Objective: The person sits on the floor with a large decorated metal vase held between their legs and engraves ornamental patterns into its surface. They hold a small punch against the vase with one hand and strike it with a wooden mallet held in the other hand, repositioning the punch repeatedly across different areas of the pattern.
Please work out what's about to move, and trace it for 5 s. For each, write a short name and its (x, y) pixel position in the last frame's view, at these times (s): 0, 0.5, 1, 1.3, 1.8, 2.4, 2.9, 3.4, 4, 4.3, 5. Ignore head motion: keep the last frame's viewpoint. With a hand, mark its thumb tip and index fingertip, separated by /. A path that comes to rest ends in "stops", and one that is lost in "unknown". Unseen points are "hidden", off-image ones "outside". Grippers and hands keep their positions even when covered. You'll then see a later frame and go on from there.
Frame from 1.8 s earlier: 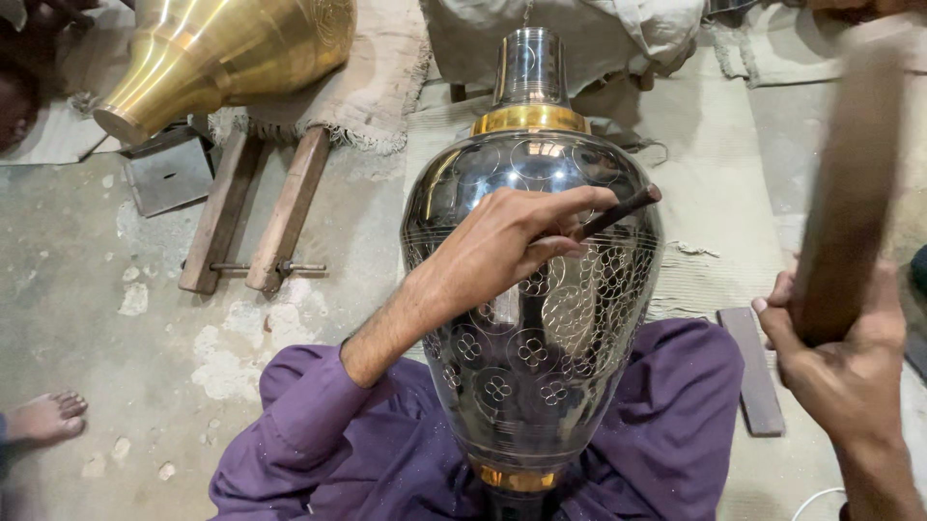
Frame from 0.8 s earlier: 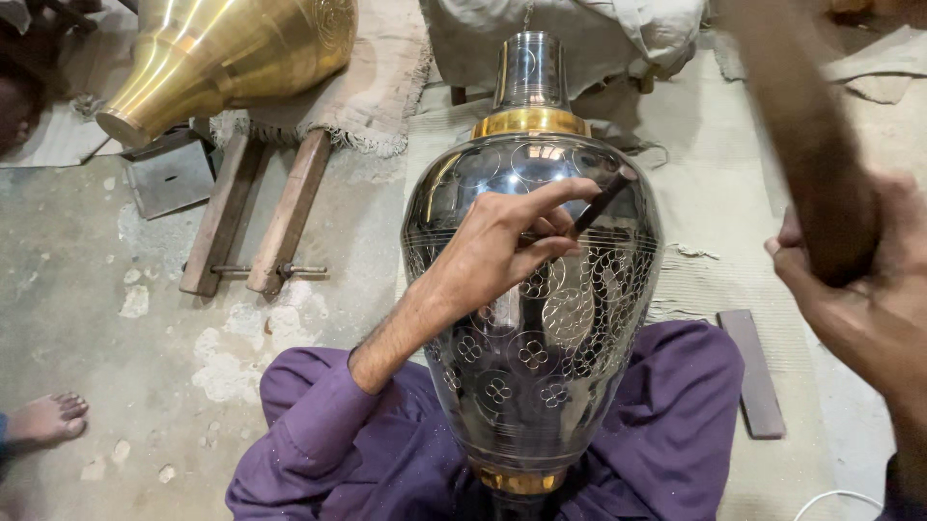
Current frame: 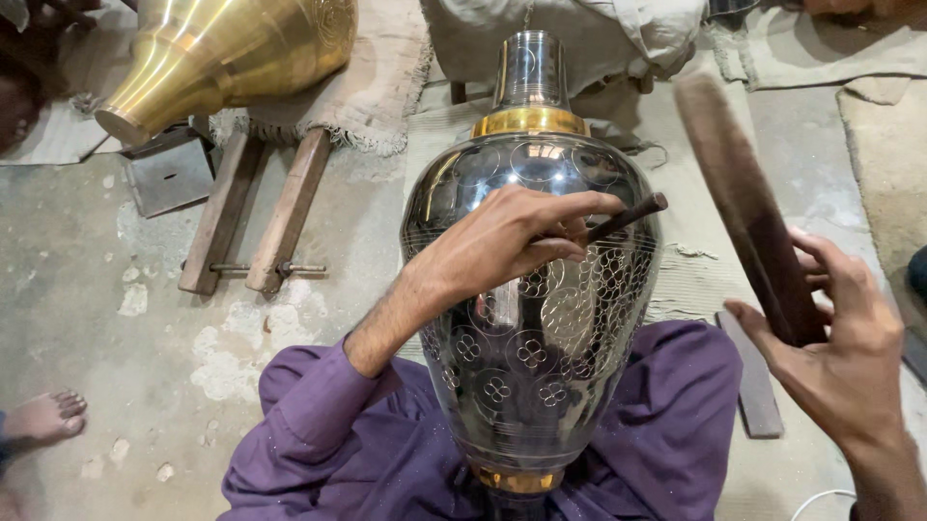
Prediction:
dark metal engraving punch: (616, 223) (620, 228) (558, 215) (535, 236) (539, 238) (526, 247) (535, 241) (592, 234) (554, 229) (537, 232) (540, 236)
flat wooden mallet stick: (750, 214) (828, 159) (700, 253) (677, 235) (590, 129) (567, 184) (592, 178) (677, 191) (718, 219) (674, 214) (614, 88)
left hand: (582, 258)/(624, 192) (583, 259)/(626, 202) (560, 249)/(558, 186) (550, 262)/(530, 210) (549, 263)/(533, 213) (550, 262)/(519, 220) (549, 261)/(529, 220) (575, 269)/(593, 209) (556, 257)/(553, 198) (551, 262)/(532, 209) (555, 261)/(536, 214)
right hand: (749, 313)/(807, 246) (749, 286)/(787, 237) (773, 323)/(764, 250) (777, 280)/(730, 204) (741, 195)/(683, 90) (731, 206)/(641, 107) (723, 185)/(651, 123) (777, 260)/(768, 173) (744, 301)/(769, 219) (766, 273)/(730, 196) (726, 200)/(677, 97)

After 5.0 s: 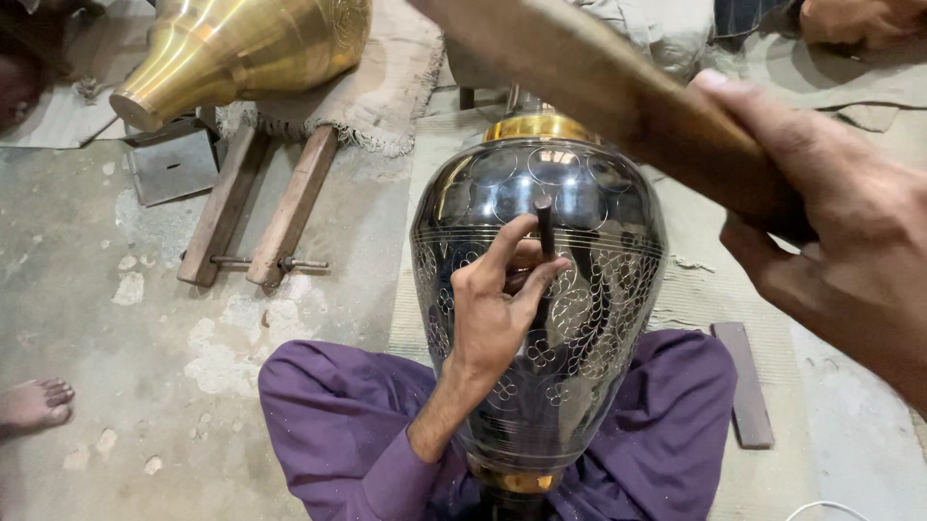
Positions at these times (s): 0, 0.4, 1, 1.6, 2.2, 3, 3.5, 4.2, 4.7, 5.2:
dark metal engraving punch: (547, 240) (547, 219) (598, 258) (604, 260) (533, 230) (582, 243) (598, 259) (597, 256) (538, 188) (602, 218)
flat wooden mallet stick: (630, 98) (713, 203) (693, 267) (839, 240) (667, 143) (682, 227) (698, 264) (847, 253) (724, 302) (756, 360)
left hand: (561, 266)/(545, 218) (545, 255)/(547, 196) (566, 282)/(612, 238) (572, 286)/(615, 244) (542, 266)/(528, 213) (565, 274)/(585, 218) (570, 283)/(613, 236) (567, 281)/(602, 229) (538, 226)/(539, 158) (578, 261)/(604, 201)
right hand: (733, 211)/(692, 109) (770, 278)/(782, 195) (744, 327)/(756, 281) (751, 307)/(793, 276) (761, 230)/(741, 142) (757, 285)/(774, 236) (732, 329)/(750, 287) (738, 310)/(768, 290) (722, 382)/(742, 339) (694, 401)/(704, 391)

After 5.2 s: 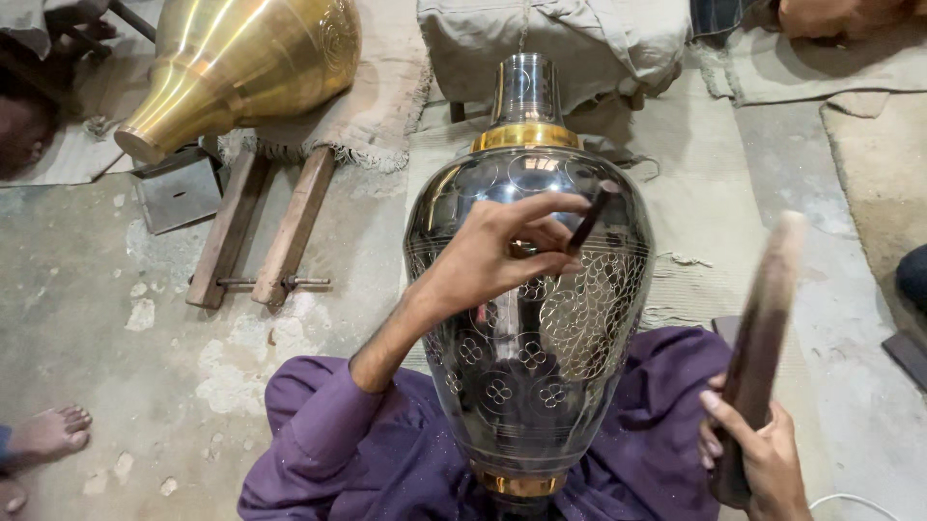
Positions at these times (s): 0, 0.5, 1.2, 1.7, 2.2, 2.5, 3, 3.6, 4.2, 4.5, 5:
dark metal engraving punch: (588, 221) (645, 273) (647, 297) (635, 257) (585, 233) (569, 237) (572, 232) (626, 250) (643, 271) (655, 272) (657, 290)
flat wooden mallet stick: (759, 355) (734, 317) (820, 345) (847, 225) (719, 201) (694, 162) (668, 196) (829, 163) (719, 287) (685, 315) (801, 325)
left hand: (569, 265)/(590, 205) (596, 285)/(646, 252) (605, 286)/(658, 280) (593, 285)/(635, 238) (579, 262)/(585, 209) (576, 267)/(565, 217) (579, 269)/(567, 222) (595, 281)/(626, 228) (598, 286)/(645, 250) (607, 281)/(656, 252) (617, 278)/(660, 269)
right hand: (700, 399)/(709, 388) (662, 393)/(690, 376) (701, 383)/(727, 377) (728, 322)/(769, 307) (740, 286)/(777, 224) (786, 254)/(786, 163) (789, 250)/(750, 169) (744, 298)/(773, 241) (712, 369)/(739, 338) (688, 387)/(715, 346) (712, 372)/(758, 354)

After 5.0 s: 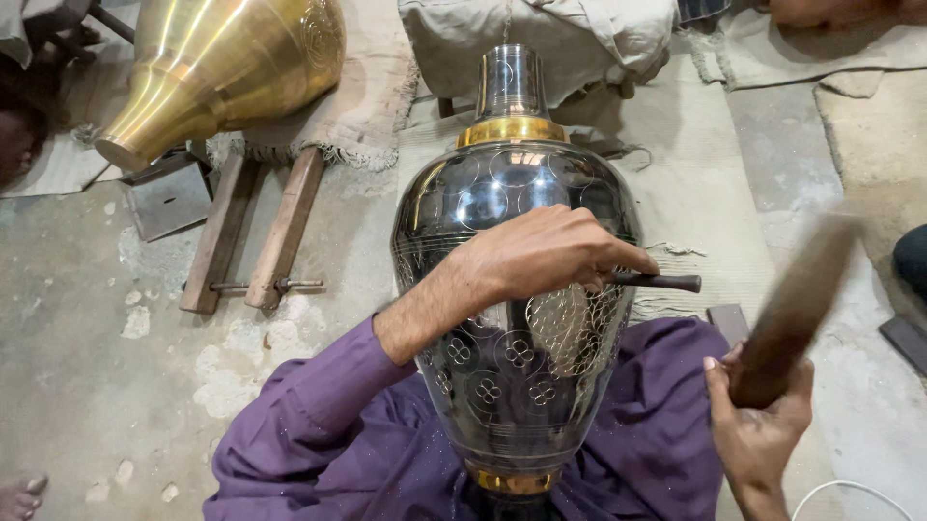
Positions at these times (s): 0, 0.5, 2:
dark metal engraving punch: (649, 281) (633, 241) (611, 234)
flat wooden mallet stick: (795, 311) (831, 210) (862, 164)
left hand: (608, 270)/(651, 259) (598, 274)/(632, 222) (591, 271)/(613, 207)
right hand: (708, 361)/(753, 342) (755, 308)/(796, 273) (794, 274)/(808, 281)

